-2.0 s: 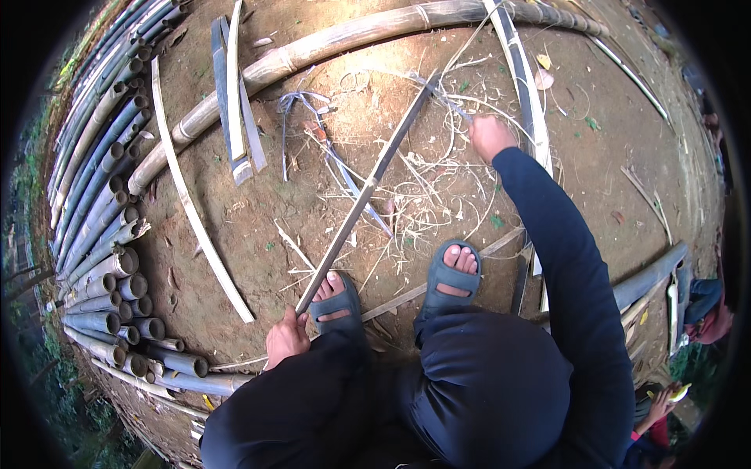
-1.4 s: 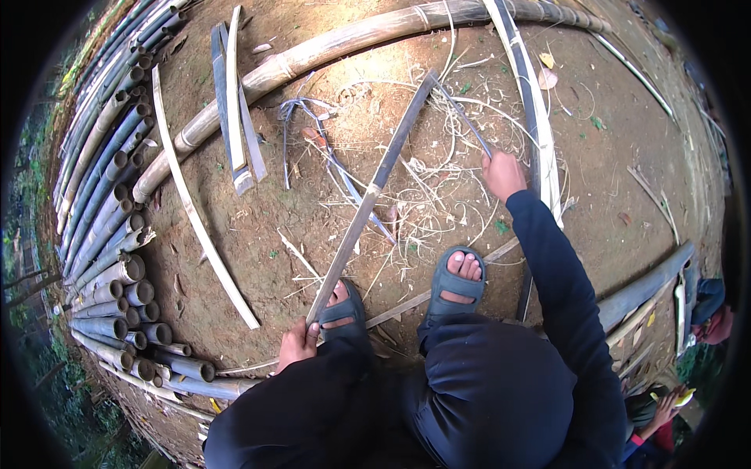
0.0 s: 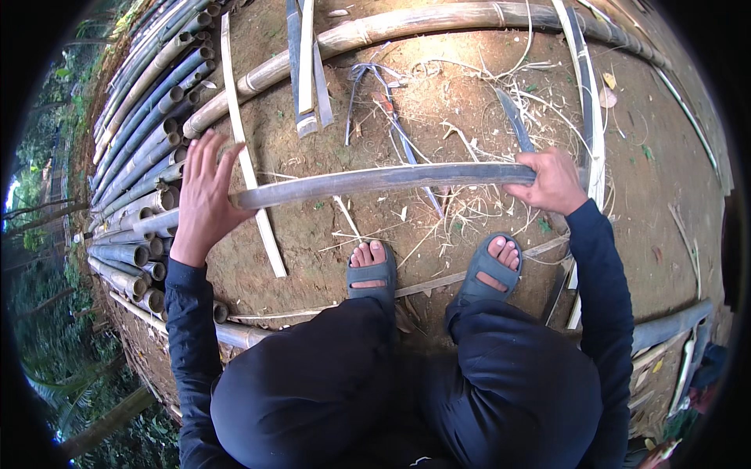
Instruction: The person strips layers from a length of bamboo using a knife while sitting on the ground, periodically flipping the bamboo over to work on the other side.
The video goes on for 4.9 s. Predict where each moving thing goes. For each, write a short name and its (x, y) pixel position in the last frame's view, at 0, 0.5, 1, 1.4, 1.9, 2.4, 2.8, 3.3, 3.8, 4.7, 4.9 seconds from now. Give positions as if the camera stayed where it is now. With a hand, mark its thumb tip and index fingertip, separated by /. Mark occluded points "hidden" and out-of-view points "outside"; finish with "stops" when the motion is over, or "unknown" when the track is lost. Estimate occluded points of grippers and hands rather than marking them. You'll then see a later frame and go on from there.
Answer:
long flat bamboo strip: (340, 182) (398, 201) (403, 184) (384, 188) (383, 194) (384, 202) (382, 201) (388, 199) (384, 189) (388, 181) (389, 180)
large knife with wooden handle: (524, 143) (526, 152) (538, 170) (468, 205) (377, 245) (432, 166) (404, 220) (467, 139) (465, 120) (467, 111) (435, 154)
left hand: (252, 198)/(243, 143) (361, 245)/(360, 270) (367, 245)/(349, 254) (359, 227)/(366, 256) (352, 230)/(369, 255) (354, 239)/(365, 268) (350, 240)/(361, 270) (346, 249)/(357, 280) (340, 250)/(348, 281) (342, 259)/(344, 287) (338, 258)/(342, 288)
right hand: (504, 186)/(524, 177) (534, 176)/(547, 160) (539, 195)/(552, 197) (484, 249)/(497, 244) (412, 254)/(419, 233) (460, 192)/(471, 190) (439, 234)/(452, 219) (485, 168)/(496, 171) (480, 144)/(487, 148) (481, 131)/(491, 137) (465, 163)/(475, 162)

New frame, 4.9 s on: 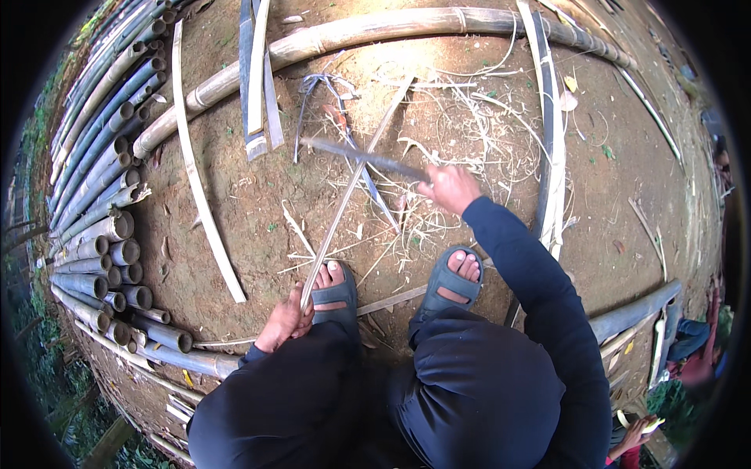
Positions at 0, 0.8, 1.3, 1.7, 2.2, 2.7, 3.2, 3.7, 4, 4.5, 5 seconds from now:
long flat bamboo strip: (346, 197) (343, 202) (343, 201) (341, 202) (341, 198) (294, 115) (320, 10) (394, 130) (466, 241) (421, 289) (394, 310)
large knife with wooden handle: (393, 166) (410, 121) (376, 192) (385, 154) (441, 108) (480, 88) outside (566, 18) (563, 77) (530, 132) (456, 246)
left hand: (299, 281)/(305, 311) (302, 286)/(305, 315) (301, 279)/(323, 312) (303, 282)/(316, 313) (297, 285)/(307, 320) (220, 218)/(253, 263) (184, 188)/(201, 283) (266, 271)/(326, 347) (377, 378)/(424, 393) (398, 291)/(402, 312) (420, 274)/(427, 305)
right hand: (424, 176)/(435, 174) (439, 144)/(448, 150) (406, 211)/(419, 199) (415, 170)/(425, 163) (453, 136)/(462, 142) (470, 121)/(469, 144) outside (550, 4)/(528, 30) (536, 99)/(535, 126) (478, 196)/(505, 210) (509, 295)/(525, 265)

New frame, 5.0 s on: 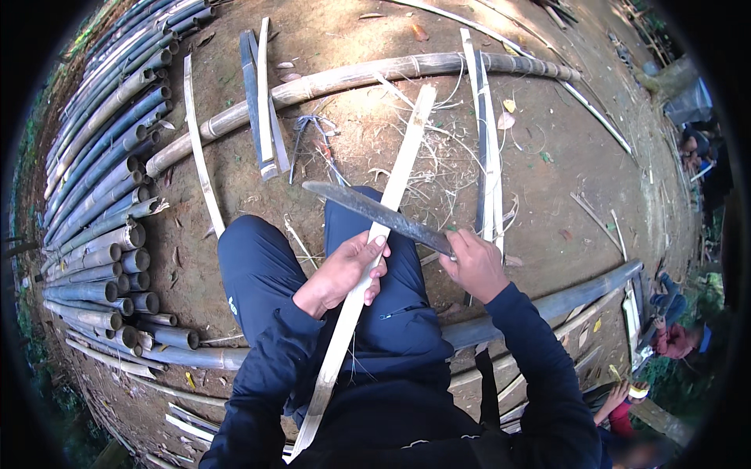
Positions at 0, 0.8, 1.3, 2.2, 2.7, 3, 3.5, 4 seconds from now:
long flat bamboo strip: (370, 258) (354, 265) (350, 262) (309, 241) (326, 261) (302, 267) (300, 270) (295, 269)
large knife with wooden handle: (405, 225) (425, 151) (382, 220) (436, 124) (365, 164) (431, 80) (390, 82) (385, 98)
left hand: (382, 235)/(388, 255) (361, 255)/(365, 272) (353, 260)/(359, 277) (302, 267)/(319, 274) (315, 303)/(321, 307) (294, 313)/(302, 316) (290, 317)/(280, 316) (285, 318)/(272, 312)
right hand: (443, 253)/(449, 232) (440, 180)/(460, 187) (416, 216)/(436, 207) (441, 154)/(449, 162) (396, 169)/(423, 158) (439, 101)/(447, 132) (371, 115)/(369, 101) (362, 129)/(370, 122)

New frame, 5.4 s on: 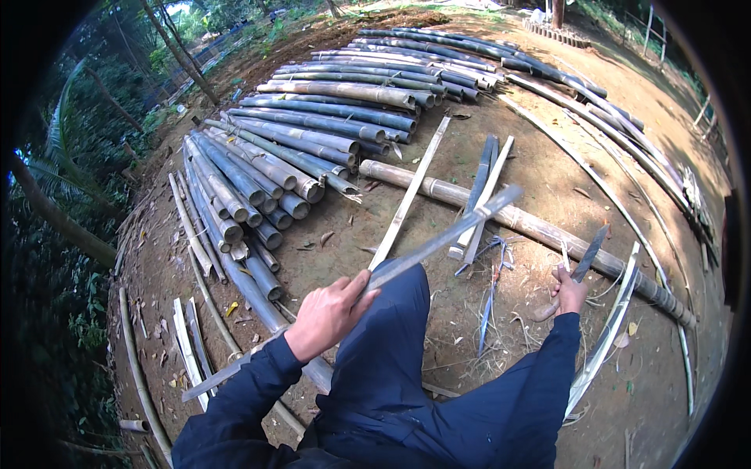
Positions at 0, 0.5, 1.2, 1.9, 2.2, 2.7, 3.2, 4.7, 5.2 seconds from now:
long flat bamboo strip: (385, 273) (289, 106) (447, 216) (432, 207) (426, 222) (433, 243) (437, 243) (453, 246) (439, 238)
large knife with wooden handle: (582, 267) (579, 267) (526, 269) (459, 296) (448, 283) (465, 295) (458, 302) (507, 331) (455, 286)
left hand: (375, 297)/(365, 276) (139, 16)/outside (399, 170)/(423, 176) (297, 111)/(364, 123) (287, 141)/(343, 168) (278, 170)/(321, 199) (299, 159)/(334, 196) (334, 139)/(357, 175) (278, 150)/(346, 158)
right hand: (560, 265)/(559, 273) (568, 264)/(560, 271) (512, 279)/(506, 302) (449, 322)/(456, 317) (439, 311)/(445, 313) (448, 319)/(446, 332) (460, 323)/(459, 333) (496, 342)/(493, 352) (452, 317)/(452, 317)

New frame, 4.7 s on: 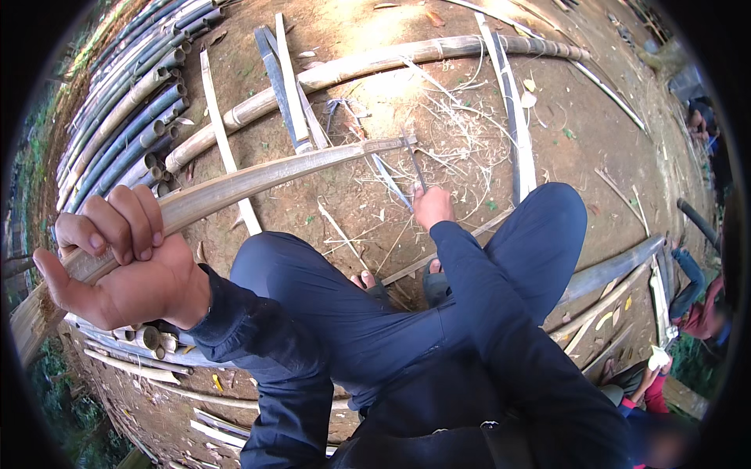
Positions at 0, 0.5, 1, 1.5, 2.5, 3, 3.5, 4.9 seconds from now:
long flat bamboo strip: (270, 175) (255, 175) (256, 174) (299, 158) (322, 102) (290, 66) (263, 89) (241, 152)
large knife with wooden handle: (418, 174) (327, 195) (384, 166) (389, 169) (385, 192) (457, 138) (427, 183) (427, 183)
left hand: (43, 262)/(97, 249) (48, 328)/(88, 232) (47, 321)/(88, 226) (36, 289)/(89, 225) unknown
right hand: (416, 190)/(422, 199) (355, 225)/(355, 218) (398, 192)/(401, 213) (396, 190)/(397, 218) (390, 225)/(392, 221) (476, 154)/(476, 153) (390, 113)/(379, 90) (404, 200)/(413, 166)

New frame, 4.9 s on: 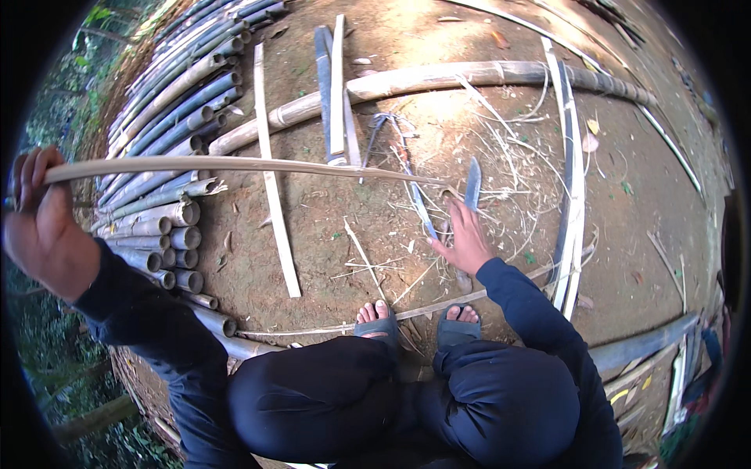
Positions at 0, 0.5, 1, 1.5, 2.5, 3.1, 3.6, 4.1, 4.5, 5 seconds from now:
long flat bamboo strip: (252, 164) (252, 158) (264, 172) (312, 157) (301, 159) (361, 142) (412, 191) (412, 204) (414, 212) (412, 221)
large knife with wooden handle: (471, 209) (471, 209) (471, 209) (471, 209) (471, 209) (471, 209) (467, 223) (478, 215) (425, 233) (413, 236)
right hand: (436, 236)/(453, 200) (427, 292)/(432, 285) (455, 265)/(465, 252) (433, 275)/(443, 268) (432, 289)/(438, 286) (406, 257)/(400, 273) (446, 255)/(462, 244) (472, 246)/(482, 237) (455, 274)/(455, 243) (440, 263)/(455, 253)

